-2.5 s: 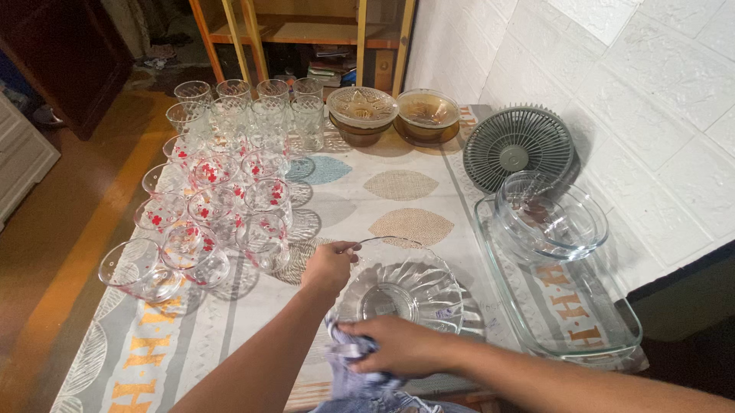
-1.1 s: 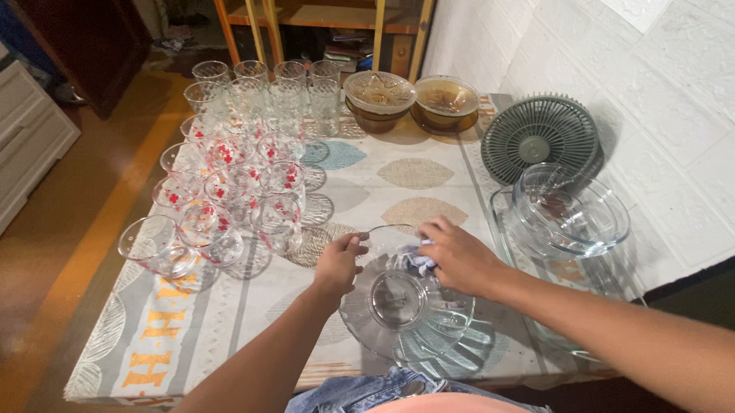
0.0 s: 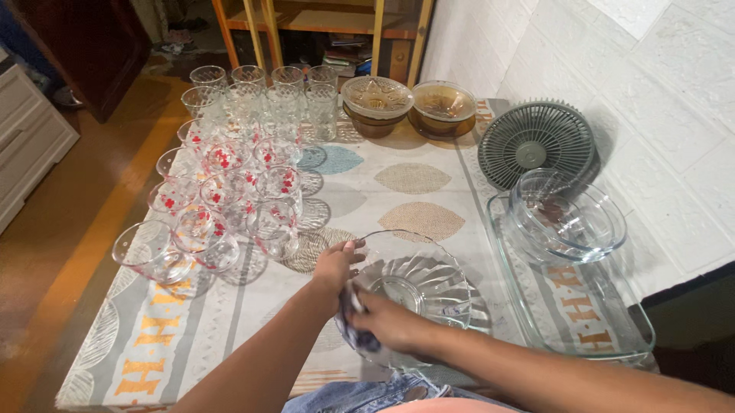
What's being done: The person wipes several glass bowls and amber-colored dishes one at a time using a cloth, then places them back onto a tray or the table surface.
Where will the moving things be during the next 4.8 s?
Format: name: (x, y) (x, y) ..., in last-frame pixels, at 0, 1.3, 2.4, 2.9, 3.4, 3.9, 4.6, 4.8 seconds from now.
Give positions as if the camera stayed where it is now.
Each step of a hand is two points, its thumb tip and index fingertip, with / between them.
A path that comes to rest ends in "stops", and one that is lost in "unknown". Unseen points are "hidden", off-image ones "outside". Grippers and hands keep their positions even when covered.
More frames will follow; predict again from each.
large clear fluted glass bowl: (403, 296) (396, 295) (405, 270) (397, 287) (398, 284) (390, 250) (402, 245) (392, 244)
blue and white cloth: (356, 325) (390, 343) (455, 236) (458, 264) (442, 237) (424, 199) (435, 198) (410, 192)
left hand: (350, 244)/(364, 243) (351, 243)/(362, 243) (330, 222)/(355, 249) (336, 249)/(346, 268) (350, 232)/(351, 252) (364, 192)/(368, 212) (386, 190)/(380, 204) (376, 185)/(371, 200)
right hand: (349, 310)/(349, 277) (410, 331)/(406, 333) (464, 213)/(445, 221) (453, 240)/(445, 240) (442, 207)/(427, 225) (418, 190)/(420, 177) (441, 180)/(429, 185) (414, 195)/(411, 184)

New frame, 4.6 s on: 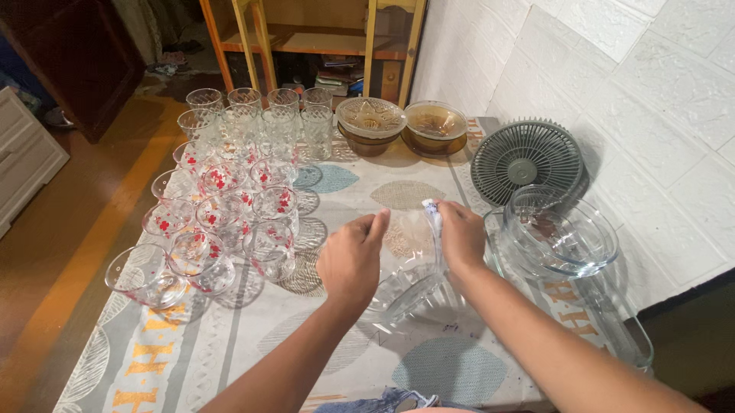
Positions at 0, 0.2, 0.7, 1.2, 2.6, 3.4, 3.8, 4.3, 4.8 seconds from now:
large clear fluted glass bowl: (402, 266) (392, 265) (400, 259) (400, 272) (397, 276) (414, 258) (408, 255) (423, 267) (408, 261)
blue and white cloth: (433, 218) (409, 213) (436, 259) (396, 209) (413, 215) (449, 206) (453, 246) (451, 224) (463, 278)
left hand: (385, 212)/(380, 224) (375, 206)/(371, 221) (371, 203)/(367, 228) (379, 215)/(397, 231) (384, 210)/(404, 228) (370, 197)/(387, 215) (347, 211)/(367, 221) (367, 216)/(385, 231) (337, 224)/(362, 232)
right hand: (438, 200)/(426, 205) (413, 216)/(409, 205) (438, 221)/(423, 232) (400, 204)/(393, 194) (409, 227)/(406, 204) (462, 197)/(446, 188) (438, 287)/(428, 245) (464, 222)/(458, 206) (466, 257)/(460, 234)

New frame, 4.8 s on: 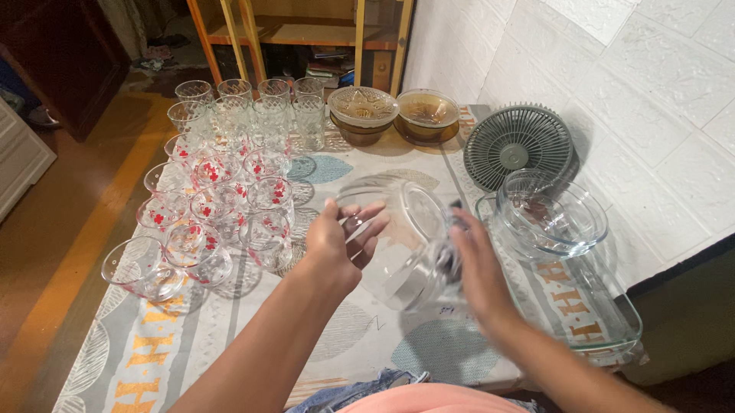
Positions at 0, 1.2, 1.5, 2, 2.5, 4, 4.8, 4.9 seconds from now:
large clear fluted glass bowl: (396, 239) (386, 272) (385, 274) (384, 278) (393, 274) (389, 268) stops
blue and white cloth: (449, 252) (443, 313) (473, 302) (368, 259) (350, 304) (395, 256) (379, 274) (390, 270)
left hand: (326, 206)/(350, 212) (381, 330)/(382, 326) (396, 354)/(376, 337) (355, 228)/(365, 227) (355, 224)/(367, 225) (341, 233)/(352, 222) stops
right hand: (451, 231)/(446, 211) (432, 297)/(424, 279) (440, 275)/(446, 286) (371, 226)/(372, 241) (341, 297)/(337, 281) (412, 280)/(382, 257) (393, 292)/(368, 260) (396, 296)/(382, 264)

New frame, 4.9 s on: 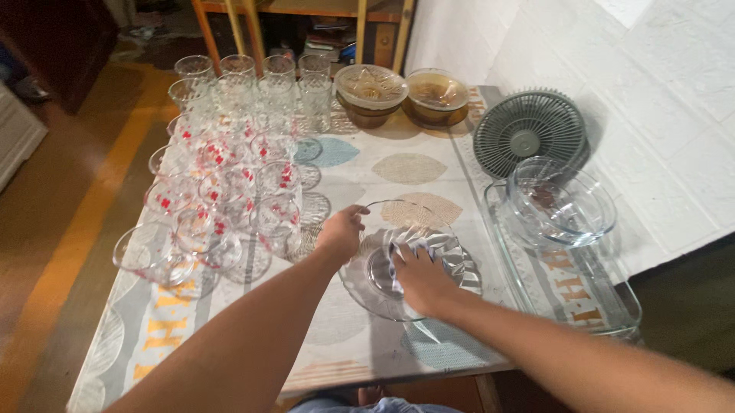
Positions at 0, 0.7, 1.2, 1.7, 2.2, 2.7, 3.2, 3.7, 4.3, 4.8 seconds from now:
large clear fluted glass bowl: (400, 260) (398, 253) (415, 245) (522, 181) (640, 165) (620, 169) (611, 171) (608, 179) (608, 179) (587, 185)
blue and white cloth: (402, 262) (430, 325) (449, 317) (579, 264) (676, 230) (656, 238) (650, 239) (600, 298) (525, 238) (603, 255)
left hand: (355, 220)/(367, 217) (349, 223)/(363, 209) (355, 223)/(359, 214) (450, 178)/(433, 164) (568, 142)/(544, 130) (549, 156)/(536, 143) (552, 162)/(529, 151) (498, 165)/(484, 175) (416, 212)/(414, 212) (529, 177)/(518, 184)
right hand: (409, 288)/(394, 255) (420, 278)/(419, 298) (447, 277)/(436, 293) (566, 211)/(556, 231) (677, 189)/(656, 207) (658, 200)/(637, 215) (649, 201)/(630, 218) (600, 232)/(581, 269) (577, 185)/(511, 211) (628, 218)/(606, 225)

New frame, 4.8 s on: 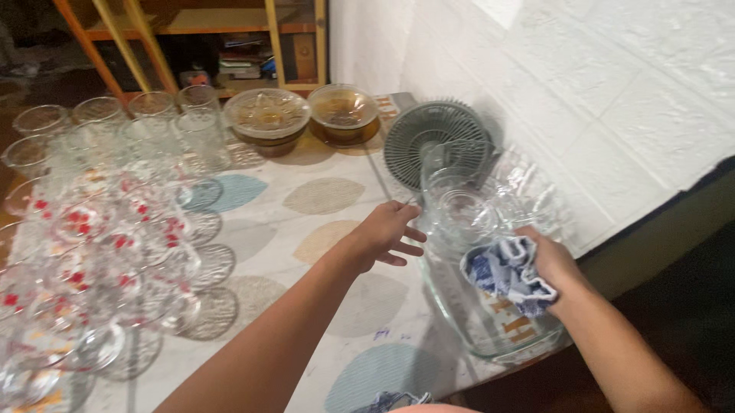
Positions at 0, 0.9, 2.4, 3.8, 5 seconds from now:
large clear fluted glass bowl: (480, 204) (360, 210) (279, 184) (269, 200) (267, 211)
blue and white cloth: (509, 273) (442, 273) (349, 154) (355, 192) (380, 270)
frosted embossed glass bowl: (342, 107) (342, 107) (347, 102) (348, 141) (366, 199)
stack of amber glass plates: (345, 124) (345, 124) (350, 116) (348, 154) (364, 213)
left hand: (416, 210)/(413, 213) (303, 220)/(302, 233) (295, 186)/(302, 185) (288, 247)/(306, 227) (280, 262)/(300, 236)
right hand: (525, 232)/(507, 241) (421, 227)/(417, 245) (352, 143)/(340, 143) (360, 174)/(347, 183) (382, 233)/(379, 229)

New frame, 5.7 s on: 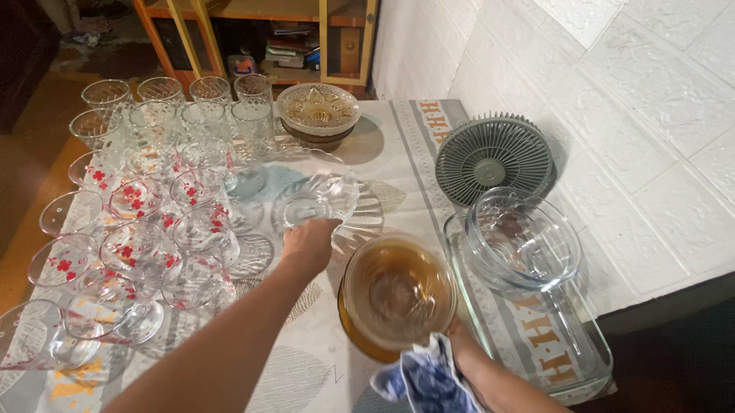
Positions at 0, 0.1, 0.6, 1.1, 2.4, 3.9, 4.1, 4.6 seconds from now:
large clear fluted glass bowl: (304, 197) (319, 190) (368, 179) (392, 178) (364, 216) stops
blue and white cloth: (427, 381) (434, 387) (435, 389) (422, 387) outside outside outside (381, 280)
frosted embossed glass bowl: (400, 291) (400, 304) (382, 319) (342, 326) (331, 337) (386, 328) (397, 317) (399, 295)
stack of amber glass plates: (393, 306) (395, 318) (383, 331) (343, 336) outside stops
left hand: (319, 239)/(340, 222) (328, 231)/(352, 219) (364, 226)/(389, 212) (382, 225)/(410, 215) (286, 337)/(269, 319) (337, 304)/(342, 286) (340, 285)/(353, 272) (327, 246)/(371, 250)
right hand: (428, 313)/(420, 307) (429, 318)/(419, 311) (418, 337)/(413, 308) (394, 338)/(387, 309) (386, 322)/(389, 313) (443, 333)/(441, 331) (467, 313)/(462, 311) (392, 239)/(377, 244)

